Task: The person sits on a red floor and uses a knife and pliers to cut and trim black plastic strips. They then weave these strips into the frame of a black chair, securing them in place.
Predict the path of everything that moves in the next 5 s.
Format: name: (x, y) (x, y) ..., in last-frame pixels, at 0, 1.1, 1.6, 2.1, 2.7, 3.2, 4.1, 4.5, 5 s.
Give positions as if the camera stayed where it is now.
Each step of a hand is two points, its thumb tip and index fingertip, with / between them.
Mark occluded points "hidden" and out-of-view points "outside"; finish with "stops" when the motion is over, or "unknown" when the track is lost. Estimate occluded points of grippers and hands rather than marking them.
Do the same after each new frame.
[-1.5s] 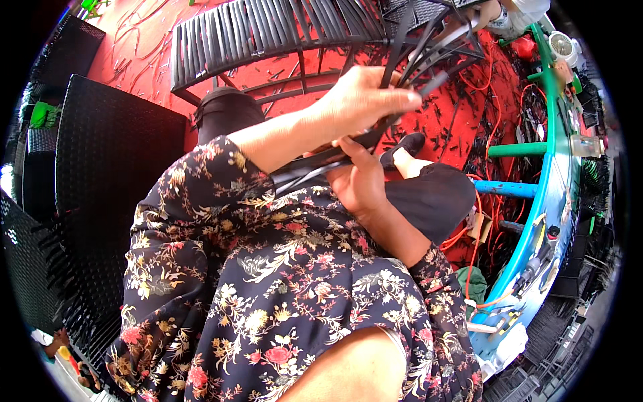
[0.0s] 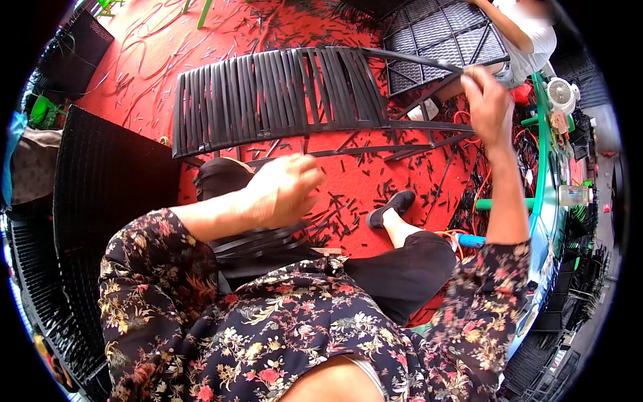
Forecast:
black chair frame with woven strips: (321, 100) (301, 112) (301, 112) (304, 114) (333, 126) (338, 142) (395, 186) (425, 204) (379, 153)
single black plastic strip: (422, 62) (376, 56) (364, 92) (394, 108) (412, 165) (381, 186) (372, 213) (358, 205) (369, 215)
left hand: (312, 199)/(318, 182) (390, 160)/(369, 160) (368, 204)/(366, 171) (284, 166)/(286, 128) (279, 171)/(282, 132) (342, 158)/(340, 140) outside (380, 258)/(393, 227) (345, 181)/(361, 157)
right hand: (465, 75)/(465, 71) (411, 48)/(404, 42) (364, 94)/(364, 91) (418, 140)/(407, 131) (439, 242)/(434, 229) (389, 285)/(387, 268) (376, 288)/(374, 275) (381, 288)/(376, 272) (498, 257)/(504, 258)

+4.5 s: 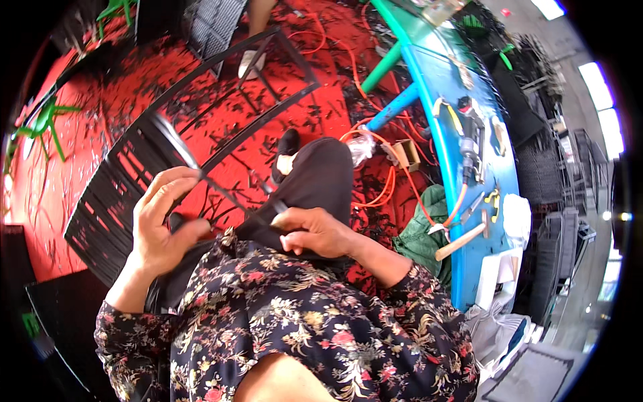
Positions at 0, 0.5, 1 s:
black chair frame with woven strips: (181, 146) (193, 132) (190, 134)
single black plastic strip: (216, 186) (236, 185) (242, 163)
left hand: (201, 225)/(196, 187) (190, 178)/(183, 149) (181, 174)/(182, 143)
right hand: (288, 238)/(273, 228) (404, 113)/(413, 109) (472, 147)/(477, 145)

